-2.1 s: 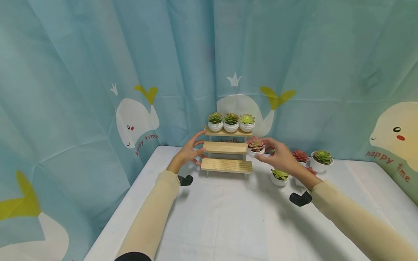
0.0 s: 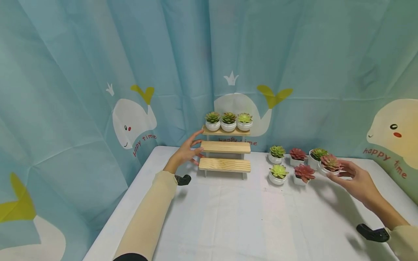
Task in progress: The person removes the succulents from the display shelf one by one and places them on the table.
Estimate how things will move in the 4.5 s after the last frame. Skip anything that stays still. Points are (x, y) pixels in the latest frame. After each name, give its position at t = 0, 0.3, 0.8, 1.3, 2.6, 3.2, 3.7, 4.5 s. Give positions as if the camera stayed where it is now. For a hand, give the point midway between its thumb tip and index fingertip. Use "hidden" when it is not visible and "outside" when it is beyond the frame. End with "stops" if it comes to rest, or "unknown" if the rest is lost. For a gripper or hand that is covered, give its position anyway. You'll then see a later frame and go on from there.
pink succulent in white pot: (330, 165) (329, 173) (326, 177) stops
right hand: (332, 170) (331, 176) (330, 179) (329, 179) (329, 179) (331, 177) (336, 171) (323, 146)

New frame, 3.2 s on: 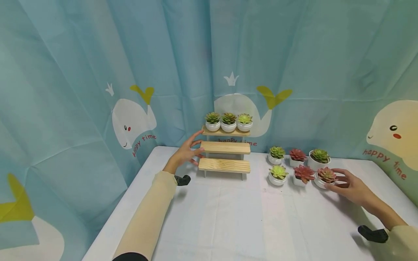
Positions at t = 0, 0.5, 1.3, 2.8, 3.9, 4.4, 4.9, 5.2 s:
right hand: (331, 178) (336, 172) (323, 147) (260, 125) (247, 124) stops

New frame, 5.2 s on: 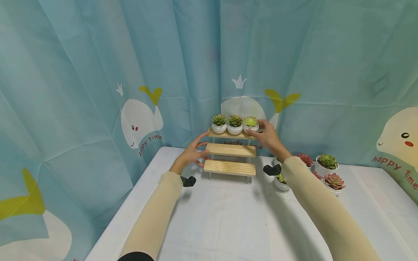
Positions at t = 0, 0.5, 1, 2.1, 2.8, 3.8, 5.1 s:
light green succulent in white pot: (251, 125) (252, 126) (256, 130) (275, 157) (281, 179) (281, 199) (282, 201)
right hand: (252, 125) (254, 127) (257, 131) (277, 159) (284, 179) (283, 200) (283, 202)

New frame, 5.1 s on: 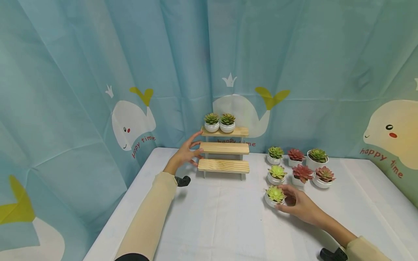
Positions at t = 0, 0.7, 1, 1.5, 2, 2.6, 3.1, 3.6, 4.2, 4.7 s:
right hand: (276, 197) (276, 196) (277, 195) (284, 188) (290, 170) (291, 151) (275, 139) (253, 130) (236, 124) (232, 124)

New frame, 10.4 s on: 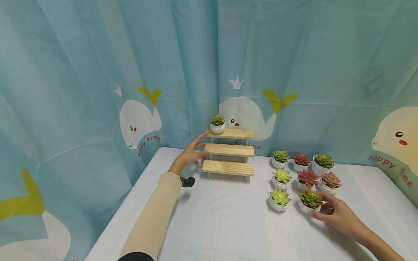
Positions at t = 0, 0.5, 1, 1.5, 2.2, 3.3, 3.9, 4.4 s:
right hand: (313, 202) (314, 203) (314, 203) (313, 203) (320, 192) (303, 154) (276, 135) (257, 128)

